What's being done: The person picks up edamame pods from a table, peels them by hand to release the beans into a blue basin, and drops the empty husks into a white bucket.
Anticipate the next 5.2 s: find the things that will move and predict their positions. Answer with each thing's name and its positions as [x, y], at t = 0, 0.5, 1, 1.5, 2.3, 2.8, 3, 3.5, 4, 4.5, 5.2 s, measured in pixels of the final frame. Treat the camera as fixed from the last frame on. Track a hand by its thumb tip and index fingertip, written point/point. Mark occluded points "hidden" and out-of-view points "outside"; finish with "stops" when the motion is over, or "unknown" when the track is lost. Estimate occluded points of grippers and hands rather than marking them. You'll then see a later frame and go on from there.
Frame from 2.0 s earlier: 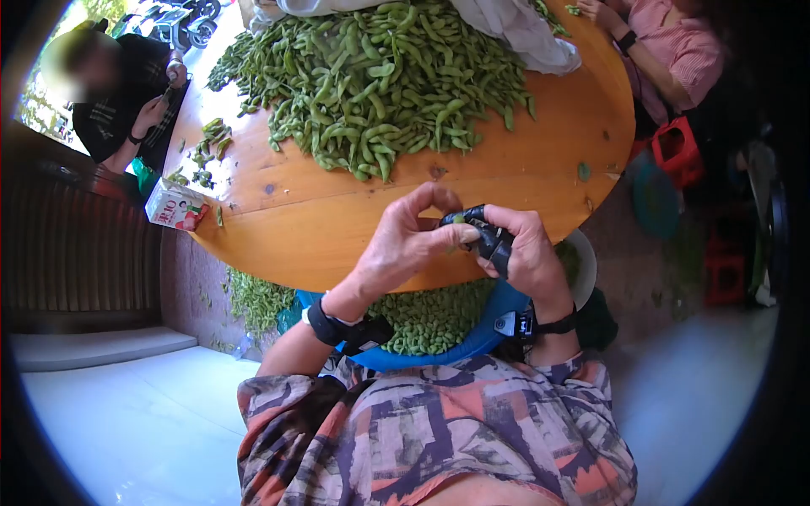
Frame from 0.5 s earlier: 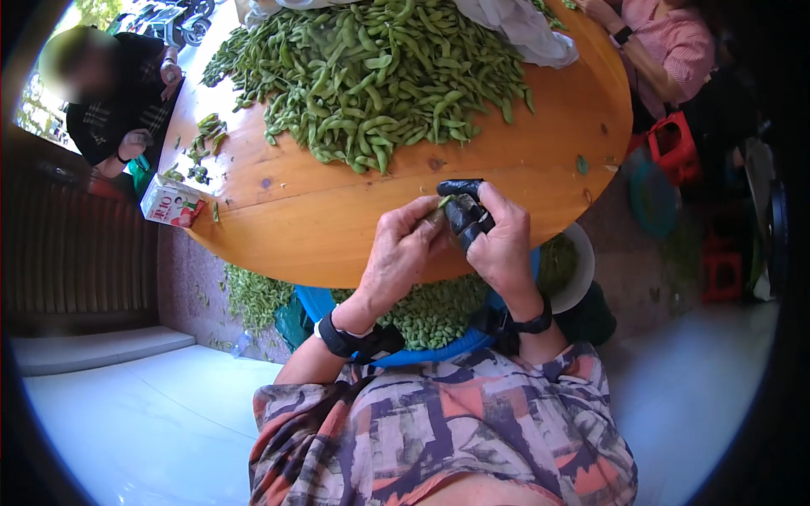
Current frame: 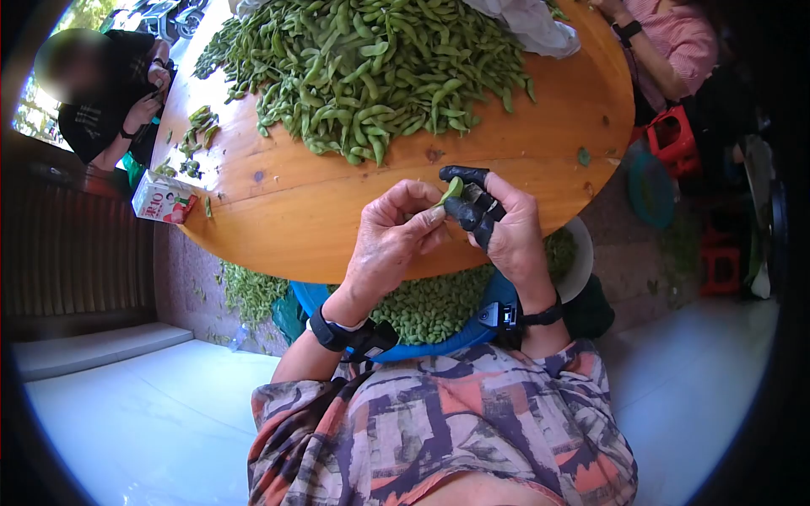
green edamame pod: [452, 191] [457, 197] [488, 218] [492, 216] [477, 212] [473, 222] [466, 214] [447, 225] [448, 235] hidden hidden
left hand: [437, 210]/[441, 197] [447, 212]/[450, 234] [458, 320]/[468, 303] [470, 255]/[476, 251] [469, 236]/[456, 220] [460, 247]/[459, 218] [449, 237]/[460, 217] [441, 241]/[459, 230] [453, 262]/[473, 244] [373, 154]/[368, 146] [429, 220]/[428, 214]
right hand: [458, 203]/[450, 179] [465, 206]/[456, 185] [511, 215]/[483, 190] [522, 211]/[504, 182] [495, 241]/[477, 229] [493, 250]/[480, 250] [483, 252]/[475, 242] [478, 266]/[468, 238] [480, 255]/[472, 238] [630, 257]/[625, 226] [461, 222]/[444, 215]

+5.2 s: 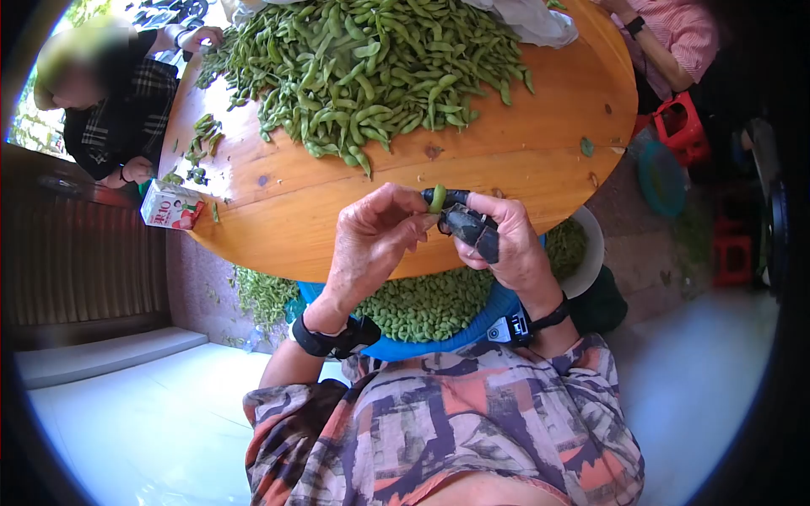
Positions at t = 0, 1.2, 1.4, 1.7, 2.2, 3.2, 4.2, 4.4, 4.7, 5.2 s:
green edamame pod: [438, 199] [459, 263] [463, 259] [453, 252] [616, 236] hidden hidden hidden hidden hidden
green edamame pod: [362, 161] [362, 161] [362, 161] [362, 161] [362, 161] [442, 209] [443, 233] [439, 230] [450, 228] [469, 230]
left hand: [427, 218]/[425, 212] [462, 259]/[465, 250] [457, 252]/[473, 247] [452, 263]/[476, 241] [370, 224]/[387, 211] [430, 220]/[429, 224] [435, 231]/[449, 245] [430, 232]/[440, 236] [442, 229]/[456, 230] [454, 250]/[473, 234]
right hand: [458, 219]/[442, 212] [489, 274]/[475, 261] [484, 281]/[478, 262] [463, 287]/[465, 262] [631, 265]/[634, 237] [458, 222]/[433, 199] [466, 249]/[453, 229] [456, 260]/[452, 238] [461, 257]/[461, 239] [489, 242]/[474, 219]

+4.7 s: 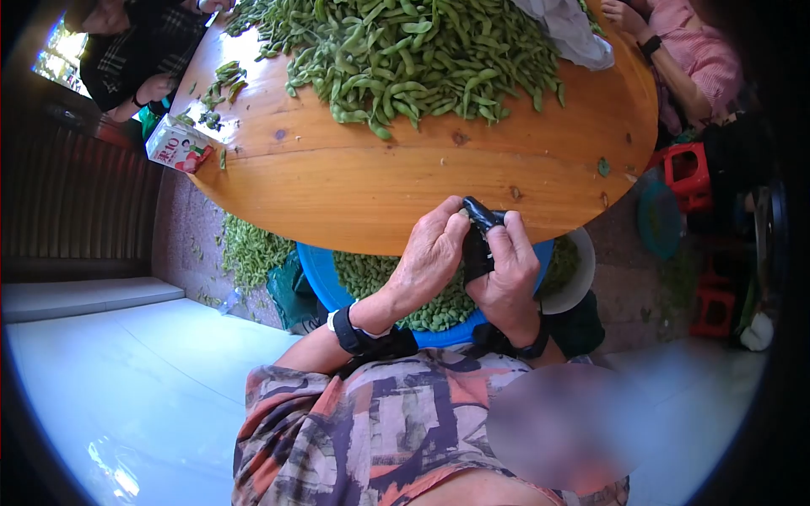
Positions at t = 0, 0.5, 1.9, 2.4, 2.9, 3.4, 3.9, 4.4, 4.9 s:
green edamame pod: [464, 216] [484, 221] hidden hidden hidden hidden hidden hidden hidden
green edamame pod: hidden hidden [464, 177] [473, 200] [467, 210] [449, 199] [468, 199] [460, 212] [458, 197]
left hand: [461, 214]/[472, 218] [472, 236]/[490, 225] [450, 188]/[453, 171] [454, 201]/[451, 185] [473, 220]/[468, 202] [452, 211]/[469, 198] [461, 204]/[474, 191] [452, 213]/[463, 204] [455, 207]/[463, 202]
right hand: [474, 245]/[479, 227] [505, 235]/[495, 210] [473, 195]/[458, 194] [497, 215]/[478, 211] [494, 239]/[485, 219] [459, 255]/[464, 219] [492, 222]/[495, 183] [476, 236]/[470, 206] [490, 231]/[491, 182]

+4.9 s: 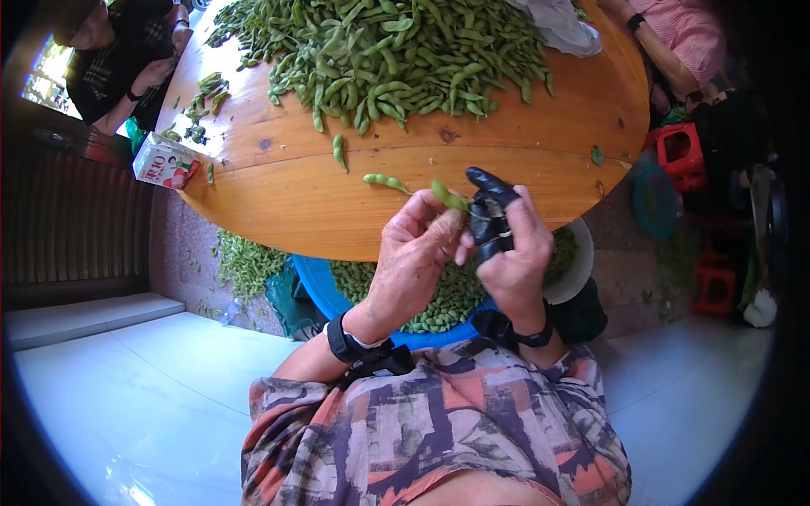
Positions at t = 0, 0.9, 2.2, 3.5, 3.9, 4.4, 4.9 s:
green edamame pod: [385, 181] [462, 194] [485, 220] [466, 206] [477, 196] [470, 213] [464, 231]
left hand: [447, 208]/[454, 203] [445, 206]/[448, 220] [459, 221]/[468, 240] [462, 234]/[466, 220] [457, 227]/[460, 223] [474, 241]/[466, 257] [460, 238]/[460, 266]
right hand: [484, 229]/[482, 181] [482, 229]/[462, 214] [507, 219]/[478, 210] [478, 252]/[468, 239] [497, 211]/[497, 191] [476, 226]/[469, 202] [480, 227]/[462, 213]

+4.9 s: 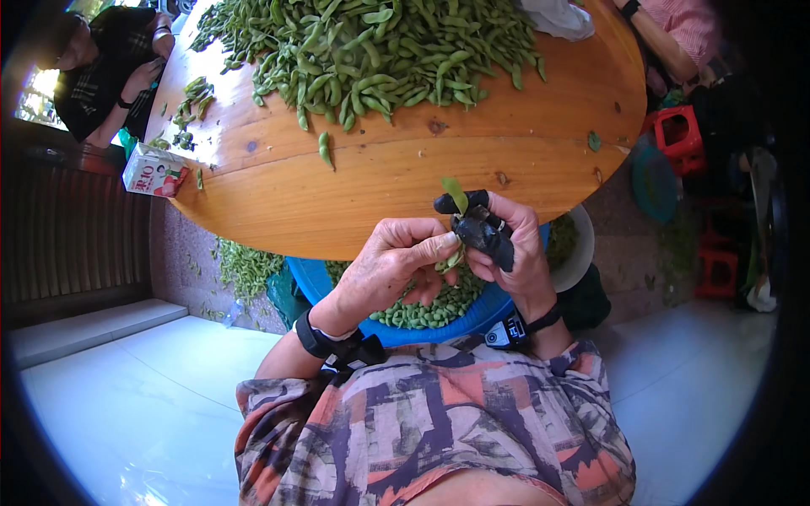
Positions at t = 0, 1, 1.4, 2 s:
left hand: [450, 235]/[452, 263] [456, 250]/[476, 247] [454, 259]/[475, 253] [324, 152]/[313, 144]
right hand: [471, 222]/[452, 208] [485, 222]/[475, 186] [488, 230]/[477, 196] [640, 236]/[633, 218]

